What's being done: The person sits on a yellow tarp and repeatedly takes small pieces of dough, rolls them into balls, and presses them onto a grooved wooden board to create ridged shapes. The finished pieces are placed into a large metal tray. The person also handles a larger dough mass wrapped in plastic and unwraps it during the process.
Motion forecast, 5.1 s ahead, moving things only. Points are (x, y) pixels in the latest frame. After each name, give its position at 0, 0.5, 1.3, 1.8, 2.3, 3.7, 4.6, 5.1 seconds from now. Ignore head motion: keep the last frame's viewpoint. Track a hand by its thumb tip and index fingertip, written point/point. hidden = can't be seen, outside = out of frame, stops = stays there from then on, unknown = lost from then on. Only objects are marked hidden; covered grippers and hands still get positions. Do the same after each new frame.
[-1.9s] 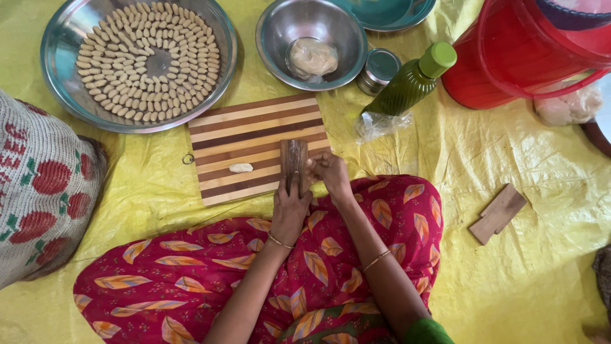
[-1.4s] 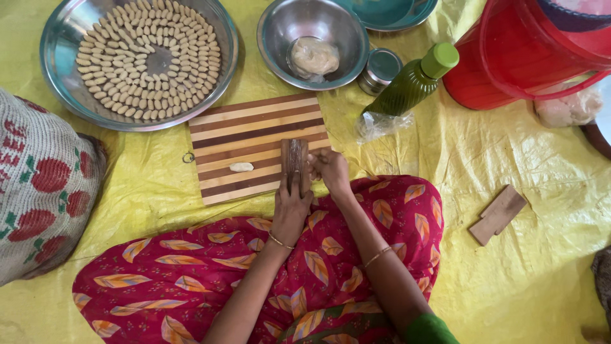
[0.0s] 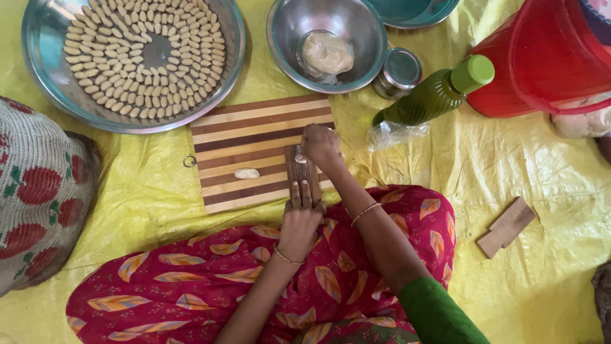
small dough lump: (246, 173) (246, 173) (246, 173) (246, 173) (246, 173) (273, 190) (255, 172) (251, 177)
tiny dough piece: (301, 158) (299, 150) (257, 97) (188, 53) (184, 50) hidden hidden hidden
left hand: (310, 212)/(315, 200) (312, 212)/(314, 197) (327, 201)/(320, 196) (312, 190)/(308, 181) (311, 186)/(305, 181) (277, 188)/(276, 179) (261, 171)/(259, 161) (304, 219)/(305, 201)
right hand: (306, 145)/(304, 146) (299, 143)/(301, 138) (258, 97)/(256, 92) (189, 47)/(184, 42) (181, 45)/(185, 43) (285, 187)/(286, 182) (310, 164)/(309, 156) (314, 156)/(308, 155)

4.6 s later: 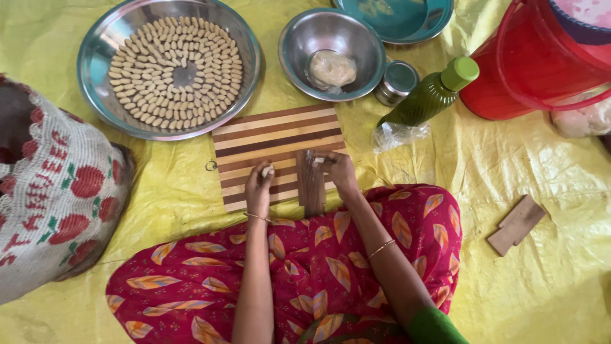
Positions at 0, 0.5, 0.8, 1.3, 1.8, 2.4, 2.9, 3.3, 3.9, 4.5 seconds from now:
grooved wooden board: (311, 182) (312, 177) (312, 175) (312, 175) (312, 175) (312, 172) (307, 161) (304, 156) (304, 154) (313, 152)
tiny dough piece: (318, 160) (324, 159) (318, 163) (321, 156) (317, 159) (320, 154) (320, 154) (319, 151) (320, 149) (333, 147)
left hand: (273, 171)/(271, 164) (314, 215)/(313, 198) (311, 213)/(329, 197) (309, 215)/(324, 202) (306, 215)/(323, 202) (313, 205)/(324, 190) (309, 176)/(313, 166) (307, 174)/(308, 166) (305, 176)/(307, 162) (315, 169)/(315, 157)
right hand: (316, 164)/(315, 157) (320, 157)/(315, 157) (317, 163)/(316, 161) (319, 157)/(316, 155) (318, 159)/(315, 158) (321, 153)/(319, 152) (319, 152)/(316, 150) (317, 149)/(315, 148) (319, 147)/(316, 146) (331, 148)/(331, 141)

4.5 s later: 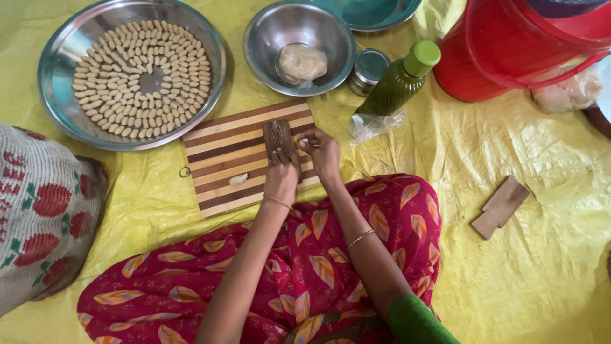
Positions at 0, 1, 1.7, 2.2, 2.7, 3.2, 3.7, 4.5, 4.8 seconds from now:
grooved wooden board: (282, 149) (280, 150) (278, 155) (276, 154) (276, 156) (272, 164) (281, 165) (288, 162) (291, 161)
tiny dough piece: (304, 142) (298, 135) (279, 148) (277, 145) (273, 137) (268, 136) (186, 83) hidden hidden
left hand: (287, 166)/(287, 153) (284, 171)/(284, 165) (290, 176)/(285, 165) (290, 174)/(284, 165) (290, 177)/(287, 165) (281, 191)/(281, 176) (297, 191)/(292, 176) (305, 193)/(300, 181) (302, 186)/(297, 175)
right hand: (301, 143)/(300, 136) (297, 135)/(294, 130) (283, 152)/(278, 139) (282, 139)/(280, 123) (276, 127)/(271, 128) (269, 136)/(269, 132) (194, 79)/(189, 76) unknown

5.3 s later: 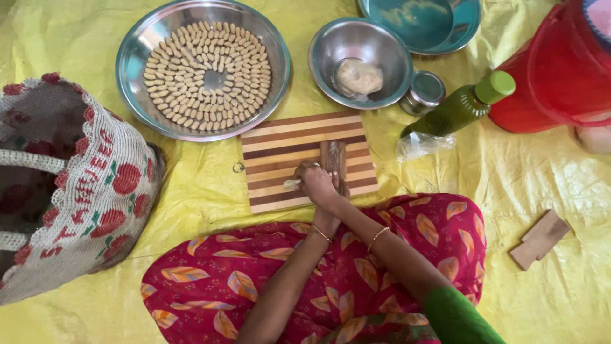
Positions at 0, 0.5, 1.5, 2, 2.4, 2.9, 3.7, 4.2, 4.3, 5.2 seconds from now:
small dough lump: (292, 183) (354, 148) (357, 150) (350, 160) stops
left hand: (341, 197)/(341, 182) (332, 197)/(338, 182) (328, 200)/(339, 180) (329, 198)/(337, 180) (330, 196)/(337, 179) (327, 196)/(336, 178) (326, 196)/(335, 177) (327, 197)/(336, 179) (326, 196)/(336, 179) (322, 192)/(332, 177)
right hand: (299, 185)/(297, 179) (355, 153)/(361, 148) (369, 164)/(359, 152) (375, 166)/(368, 159) (372, 159)/(366, 155) (368, 156)/(363, 153) (364, 158)/(360, 159) (369, 159)/(363, 160) (369, 159)/(363, 162) (361, 159)/(360, 159)

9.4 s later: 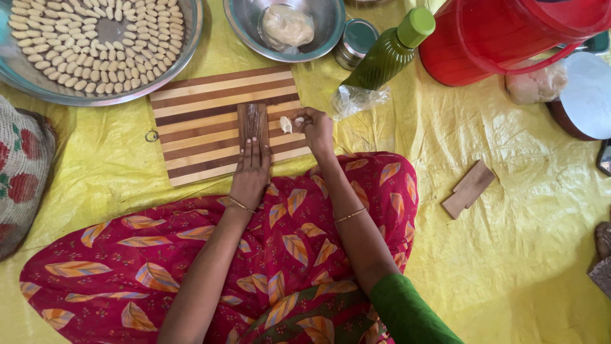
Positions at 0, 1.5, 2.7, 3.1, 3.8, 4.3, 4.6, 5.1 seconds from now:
grooved wooden board: (254, 134) (254, 133) (267, 154) (267, 154) (267, 154) (267, 154) (267, 154) (262, 150)
tiny dough piece: (300, 120) (297, 121) (249, 129) hidden hidden (233, 129) (225, 129) (254, 72)
left hand: (258, 164)/(263, 145) (261, 162)/(264, 144) (233, 100)/(245, 92) (227, 82)/(241, 64) (191, 105)/(216, 82) (195, 97)/(234, 72) (181, 105)/(210, 83) (265, 136)/(269, 108)
right hand: (296, 121)/(293, 117) (293, 117)/(293, 115) (260, 128)/(257, 123) (224, 86)/(227, 65) (213, 108)/(206, 80) (227, 92)/(218, 77) (229, 125)/(213, 119) (251, 77)/(247, 68)

